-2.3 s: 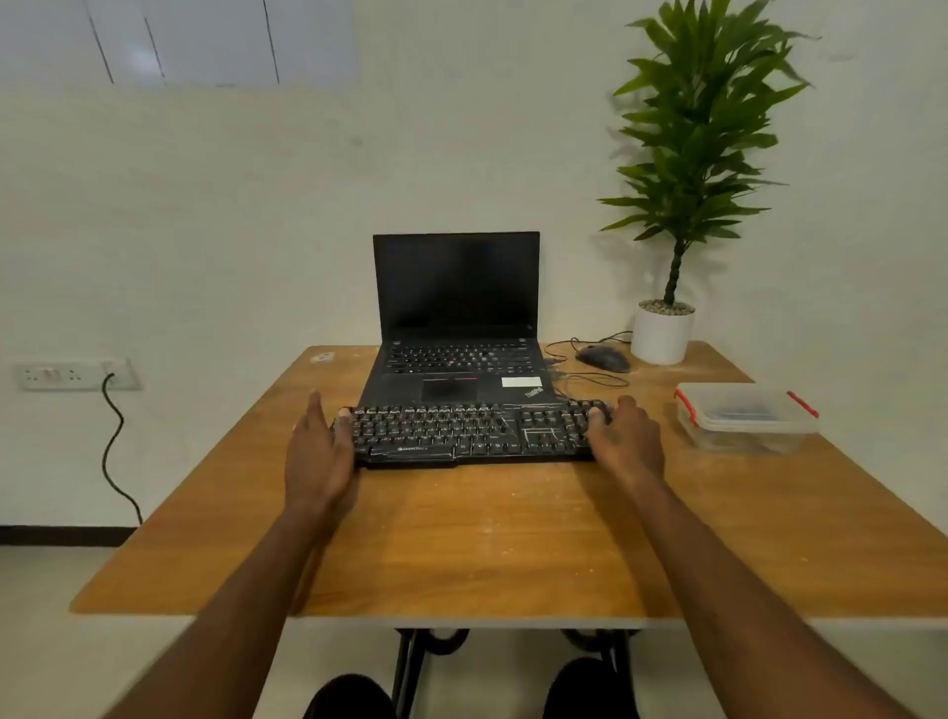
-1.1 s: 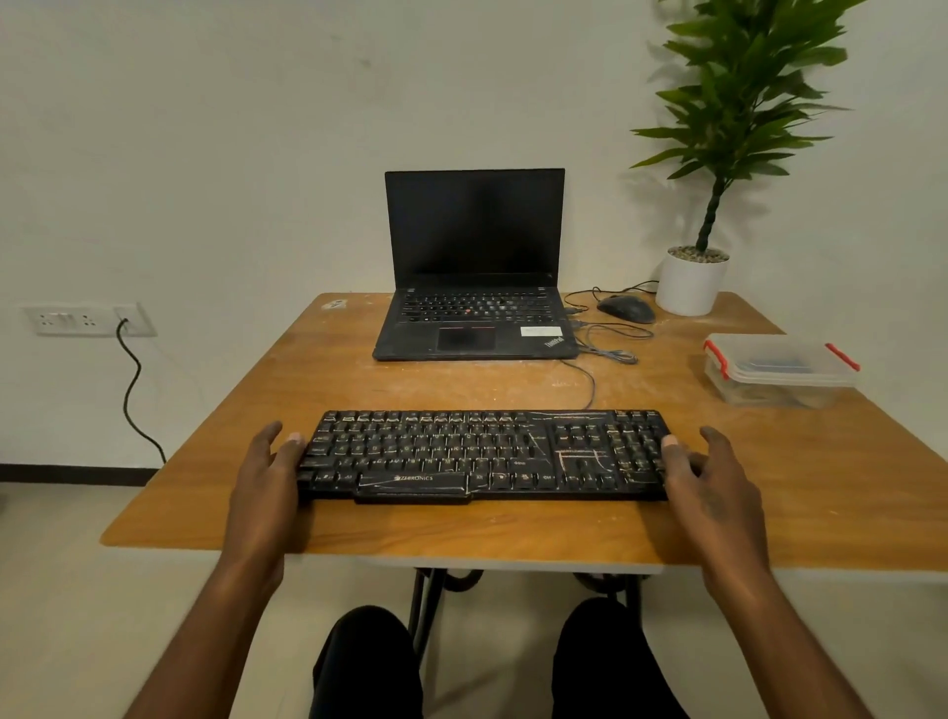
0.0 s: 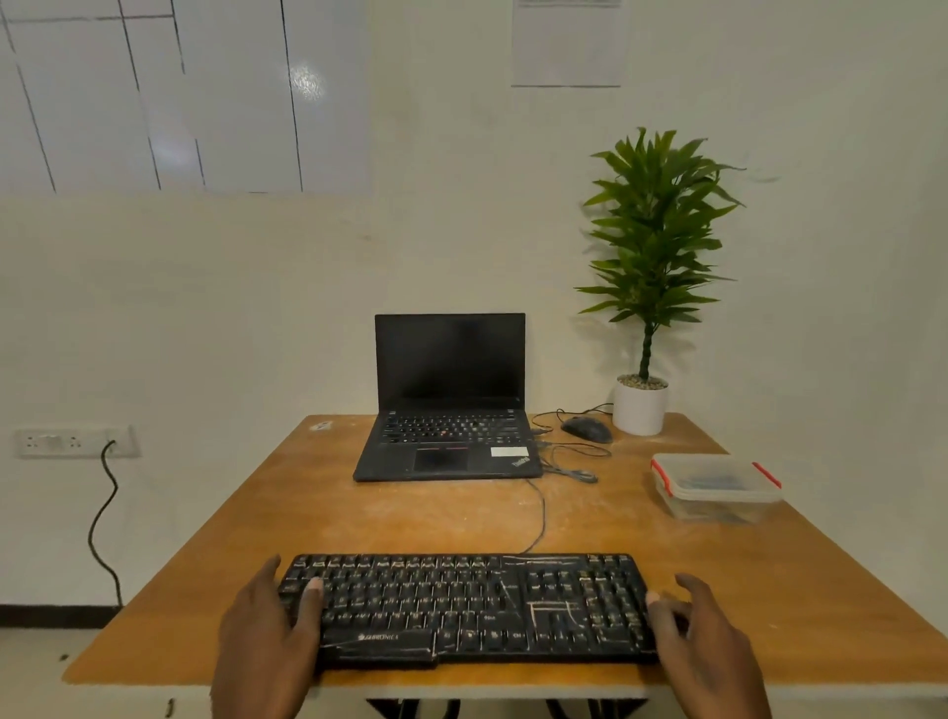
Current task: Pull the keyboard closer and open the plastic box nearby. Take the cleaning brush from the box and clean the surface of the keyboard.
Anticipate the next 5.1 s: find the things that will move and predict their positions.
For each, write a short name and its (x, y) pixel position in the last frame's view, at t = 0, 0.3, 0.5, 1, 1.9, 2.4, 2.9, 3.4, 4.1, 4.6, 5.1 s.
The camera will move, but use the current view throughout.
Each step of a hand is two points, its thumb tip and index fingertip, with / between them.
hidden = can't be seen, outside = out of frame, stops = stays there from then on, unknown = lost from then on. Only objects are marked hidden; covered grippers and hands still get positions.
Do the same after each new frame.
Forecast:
clear plastic box with red latches: (714, 497) (714, 497) (714, 497) (712, 493) (755, 591) (761, 593) (765, 596) (770, 602) stops
clear plastic lid: (715, 476) (715, 476) (715, 476) (712, 471) (758, 559) (768, 562) (776, 568) (789, 550) (704, 498) (662, 519) (662, 519)
left hand: (318, 578)/(277, 558) (483, 492)/(451, 450) (589, 473)/(565, 436) (654, 474)/(636, 462) (685, 539)/(681, 534) (690, 560)/(681, 556) (696, 552)/(688, 568) (709, 541)/(699, 507) (646, 498)/(635, 490) (668, 506)/(650, 483) (733, 582)/(692, 522)
right hand: (648, 582)/(674, 567) (714, 521)/(736, 514) (758, 495)/(803, 497) (751, 475)/(778, 474) (837, 560)/(821, 578) (852, 584)/(839, 593) (847, 569)/(835, 577) (880, 571)/(866, 571) (767, 507)/(764, 502) (779, 520)/(780, 510) (750, 570)/(786, 555)

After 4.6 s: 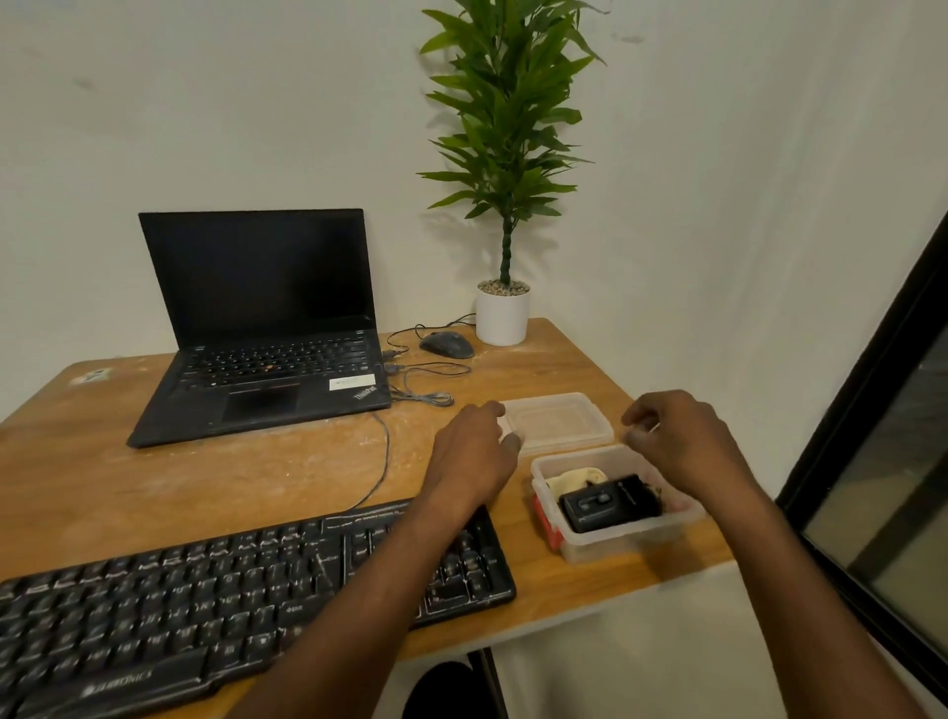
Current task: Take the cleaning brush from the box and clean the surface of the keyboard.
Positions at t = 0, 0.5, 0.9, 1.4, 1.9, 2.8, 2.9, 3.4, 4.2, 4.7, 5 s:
black external keyboard: (230, 603) (230, 603) (230, 603) (230, 603) (230, 603) (230, 603) (230, 603) (230, 603) (230, 603) (250, 623) (262, 616)
clear plastic box with red latches: (615, 508) (606, 518) (603, 531) (545, 537) (545, 537) (545, 537) (545, 537) (545, 537) hidden hidden hidden
black cleaning brush: (609, 504) (600, 503) (593, 486) (515, 435) (209, 491) (84, 510) (84, 510) (76, 513) (62, 508) (15, 531) (57, 527)
left hand: (517, 429)/(500, 404) (575, 507)/(539, 444) (577, 509)/(545, 452) (481, 501)/(438, 402) (176, 564)/(127, 491) (37, 588)/outside (36, 591)/outside (39, 586)/outside (19, 606)/outside outside outside
right hand: (623, 429)/(625, 418) (594, 487)/(627, 463) (574, 480)/(603, 462) (502, 423)/(529, 402) (194, 473)/(206, 455) (15, 529)/(70, 477) (29, 526)/(68, 488) (1, 546)/(50, 508) outside/(35, 497) outside (19, 584)/outside

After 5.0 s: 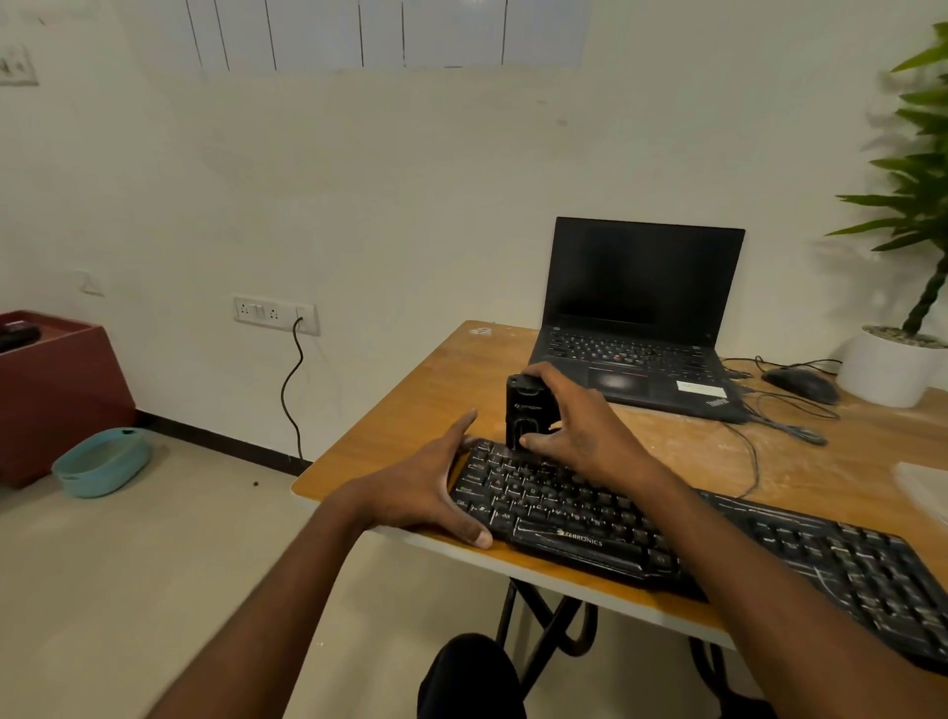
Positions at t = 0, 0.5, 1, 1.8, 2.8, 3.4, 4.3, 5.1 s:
black cleaning brush: (530, 414) (537, 417) (544, 419) (500, 409) (494, 420) (492, 420) (519, 432) (482, 437)
right hand: (520, 439)/(518, 378) (527, 444)/(523, 384) (533, 445)/(531, 387) (488, 428)/(493, 378) (482, 442)/(486, 389) (480, 441)/(483, 388) (507, 453)/(513, 395) (472, 461)/(476, 404)

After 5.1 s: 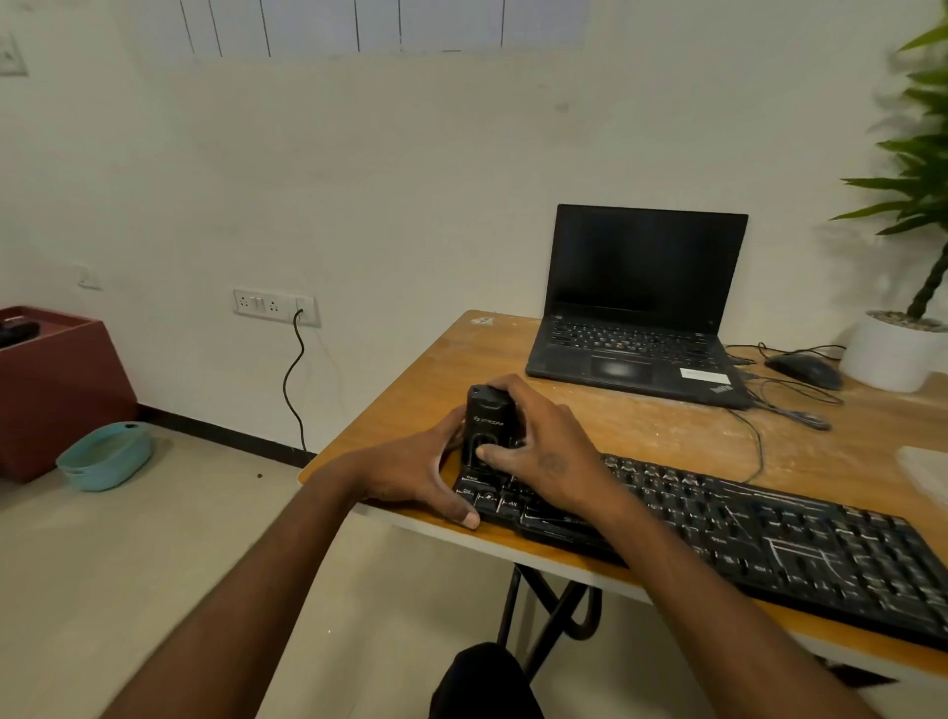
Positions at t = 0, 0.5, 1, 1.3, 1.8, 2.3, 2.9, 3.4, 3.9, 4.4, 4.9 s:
black cleaning brush: (489, 426) (476, 431) (470, 432) (537, 439) (496, 437) (491, 445) (532, 451) (525, 446) (527, 447) (512, 466) (502, 465)
left hand: (477, 525)/(492, 407) (474, 520)/(487, 420) (477, 522)/(488, 427) (474, 524)/(484, 403) (478, 522)/(485, 401) (477, 525)/(484, 403) (473, 526)/(483, 402) (476, 525)/(486, 403) (473, 525)/(485, 407) (477, 528)/(489, 413) (478, 527)/(495, 429)
right hand: (479, 449)/(482, 393) (467, 455)/(471, 393) (463, 453)/(464, 391) (526, 463)/(528, 401) (486, 461)/(483, 399) (482, 472)/(477, 411) (517, 479)/(518, 414) (512, 470)/(512, 412) (516, 472)/(515, 414) (503, 490)/(500, 416) (490, 491)/(487, 416)

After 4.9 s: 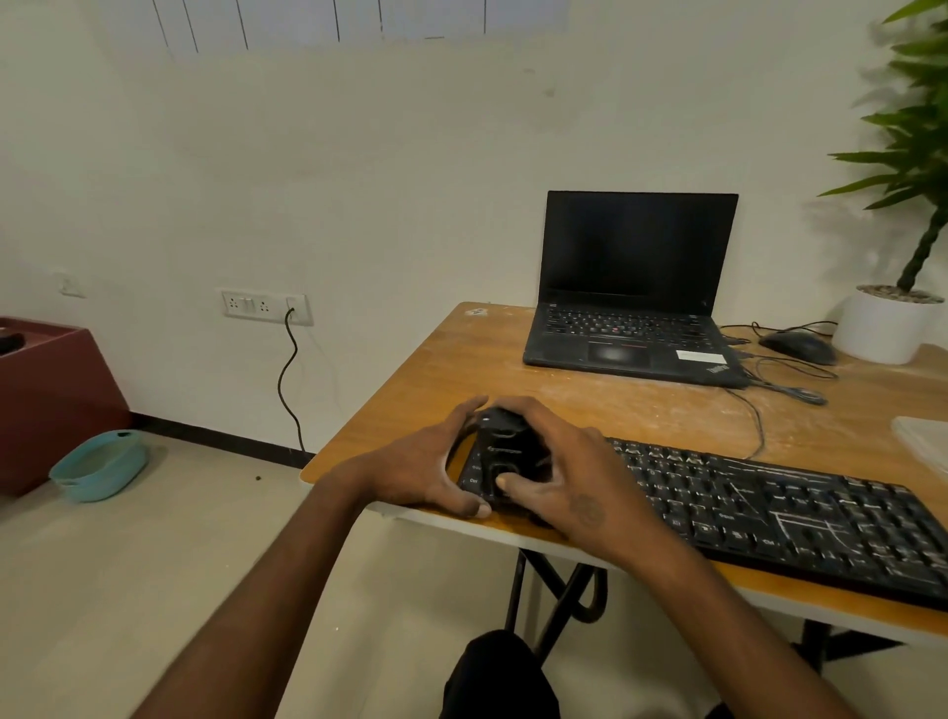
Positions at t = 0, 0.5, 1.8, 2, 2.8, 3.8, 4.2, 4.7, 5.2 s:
black external keyboard: (696, 503) (696, 502) (699, 503) (704, 503) (696, 499) (679, 499) stops
black cleaning brush: (507, 452) (529, 457) (563, 477) (640, 487) (629, 488) (747, 505) (771, 503) (765, 495) (784, 517)
left hand: (485, 516)/(496, 418) (484, 517)/(491, 402) (502, 516)/(509, 403) (499, 514)/(508, 403) (501, 513)/(513, 402) (509, 521)/(520, 403) stops
right hand: (496, 478)/(489, 403) (518, 481)/(511, 411) (551, 500)/(542, 421) (624, 514)/(620, 430) (611, 515)/(611, 430) (739, 538)/(735, 451) (764, 540)/(761, 450) (745, 528)/(753, 441) (772, 552)/(771, 463)

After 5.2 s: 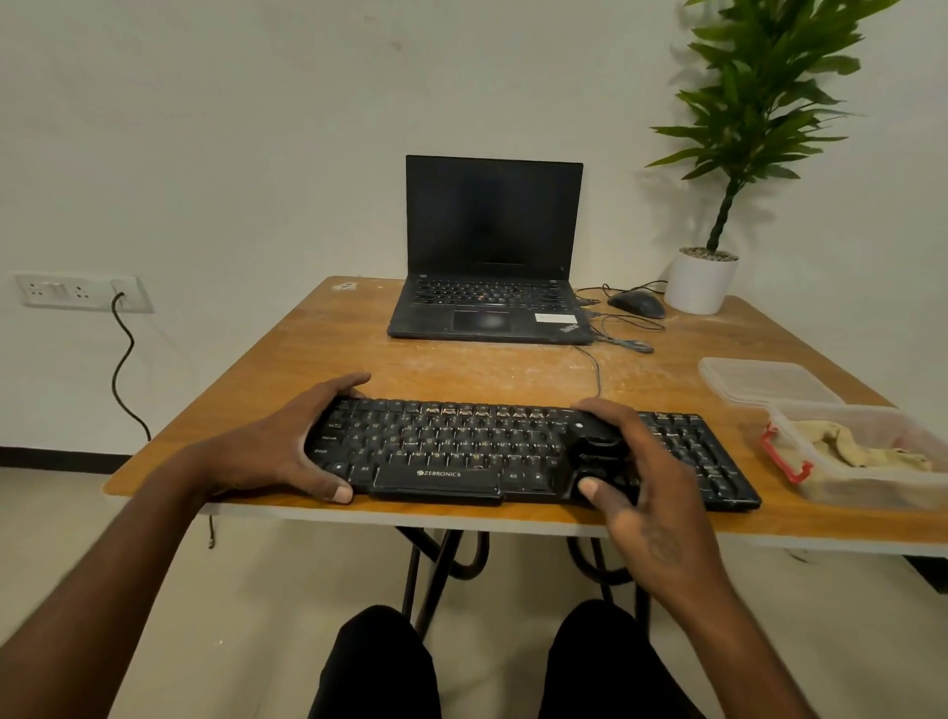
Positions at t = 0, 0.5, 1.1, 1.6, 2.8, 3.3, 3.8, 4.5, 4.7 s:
black cleaning brush: (591, 455) (635, 447) (696, 443) (744, 449) (734, 429) (732, 412) (695, 394) (717, 415) (758, 421)
right hand: (587, 488)/(575, 409) (625, 477)/(625, 396) (683, 476)/(686, 395) (729, 484)/(736, 403) (735, 469)/(740, 374) (730, 448)/(748, 353) (682, 432)/(718, 335) (711, 450)/(728, 350) (753, 456)/(766, 359)

